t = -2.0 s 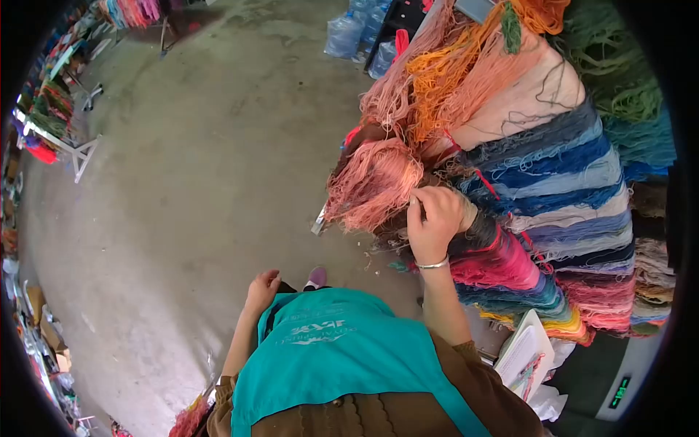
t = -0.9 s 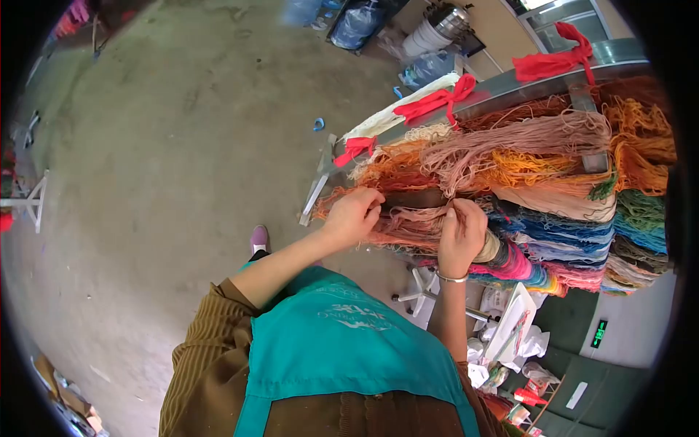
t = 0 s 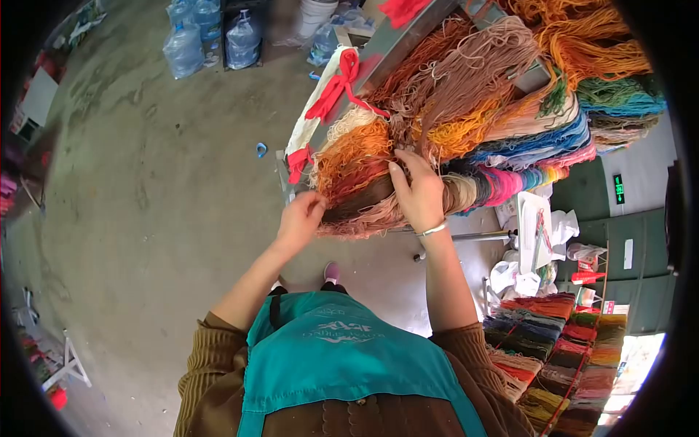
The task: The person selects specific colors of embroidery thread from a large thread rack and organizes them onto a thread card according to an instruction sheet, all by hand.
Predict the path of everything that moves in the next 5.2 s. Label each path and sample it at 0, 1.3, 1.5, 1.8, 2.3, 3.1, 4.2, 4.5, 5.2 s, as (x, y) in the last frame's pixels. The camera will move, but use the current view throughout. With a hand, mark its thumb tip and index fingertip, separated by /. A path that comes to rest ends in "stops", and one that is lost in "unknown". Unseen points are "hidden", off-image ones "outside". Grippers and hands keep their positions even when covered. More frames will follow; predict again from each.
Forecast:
orange thread strands: hidden hidden hidden (332, 152) (330, 159) (268, 164) (182, 236) (317, 157) (335, 150)
left hand: (321, 205)/(321, 202) (343, 152)/(339, 146) (338, 154)/(336, 150) (328, 155)/(329, 157) (319, 155)/(333, 163) (240, 178)/(244, 182) (235, 204)/(242, 200) (323, 163)/(322, 156) (338, 153)/(335, 148)
right hand: (395, 166)/(402, 151) (365, 153)/(380, 117) stops

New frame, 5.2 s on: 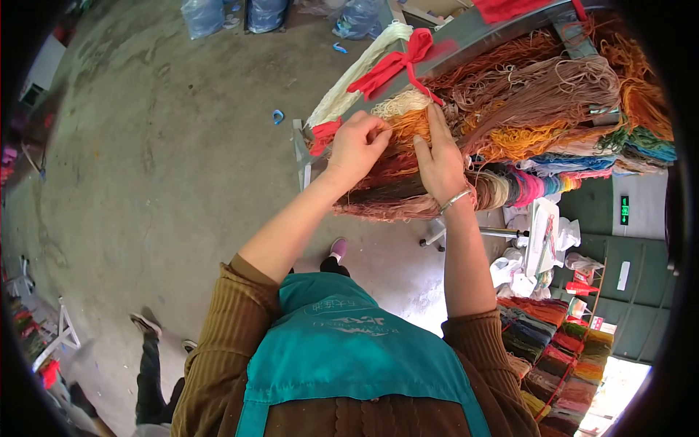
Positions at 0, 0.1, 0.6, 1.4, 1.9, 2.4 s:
orange thread strands: (384, 131) (384, 133) (324, 142) (129, 328) (216, 284) (470, 318)
left hand: (387, 134)/(384, 129) (383, 138)/(380, 135) (300, 136)/(304, 136) (96, 349)/(98, 351) (232, 293)/(232, 296) (473, 327)/(468, 322)
right hand: (421, 138)/(435, 106) (420, 138)/(434, 106) (421, 138)/(435, 104) (419, 136)/(432, 105) (431, 197)/(430, 180) (466, 321)/(463, 311)

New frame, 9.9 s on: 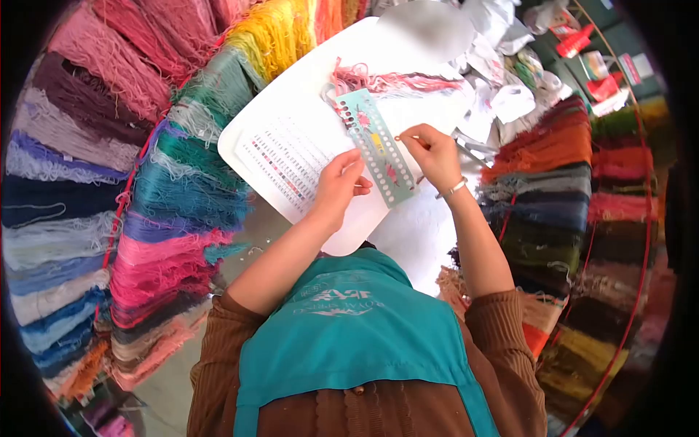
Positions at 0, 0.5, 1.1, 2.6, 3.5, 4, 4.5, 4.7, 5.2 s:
orange thread strands: (402, 139) (362, 125) (360, 134) (328, 149) (301, 169) (301, 168) stops
left hand: (364, 163)/(367, 157) (357, 142)/(354, 140) (357, 137)/(360, 138) (307, 157)/(309, 167) (314, 383)/(388, 367) outside/(479, 410) outside/(492, 405) outside/(489, 401) (292, 196)/(291, 187)
right hand: (403, 142)/(402, 139) (367, 131)/(366, 130) (365, 134)/(364, 131) (355, 131)/(357, 128) (360, 137)/(356, 127) unknown

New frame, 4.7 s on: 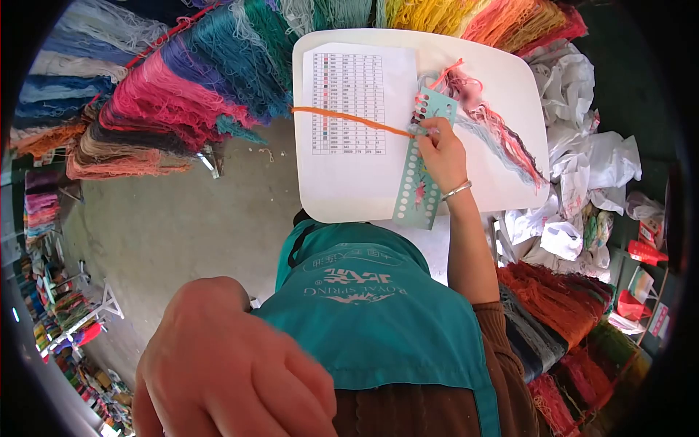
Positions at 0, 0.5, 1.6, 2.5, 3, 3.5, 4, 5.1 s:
orange thread strands: (352, 118) (355, 119) (348, 99) stops
left hand: outside (316, 130)/(323, 122) (324, 125)/(332, 107) (320, 140)/(330, 126) (321, 142)/(336, 125) (302, 165)/(308, 148) (184, 258)/(185, 250) (74, 217)/(72, 208)
right hand: (421, 139)/(425, 128) (413, 149)/(417, 138) (407, 149)/(407, 125) (403, 147)/(405, 119) (403, 147)/(405, 119) (402, 147)/(405, 119) (269, 183)/(268, 179) (84, 187)/(84, 181)

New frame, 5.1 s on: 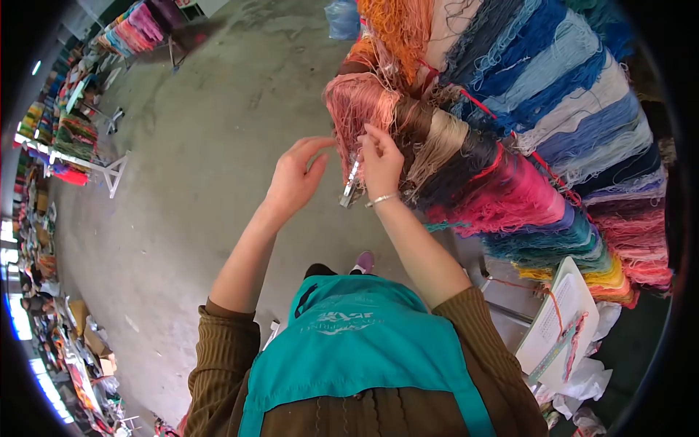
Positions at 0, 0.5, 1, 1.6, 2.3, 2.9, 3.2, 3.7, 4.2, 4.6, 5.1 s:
salmon pink thread strands: hidden hidden hidden hidden (362, 119) (356, 209) (347, 273) (323, 355) (366, 134) (371, 128) (360, 142)
left hand: (324, 156)/(332, 142) (355, 92)/(367, 83) (368, 92)/(383, 85) (368, 92)/(384, 86) (371, 94)/(385, 86) (377, 94)/(386, 89) stops
right hand: (361, 140)/(362, 131) (363, 117)/(366, 116) (364, 118)/(365, 117) (363, 121)/(362, 120) (363, 121)/(360, 119) (343, 236)/(340, 239) (309, 339)/(307, 339) (326, 354)/(323, 355) (362, 134)/(368, 133) (367, 127)/(369, 127) (359, 146)/(360, 146)

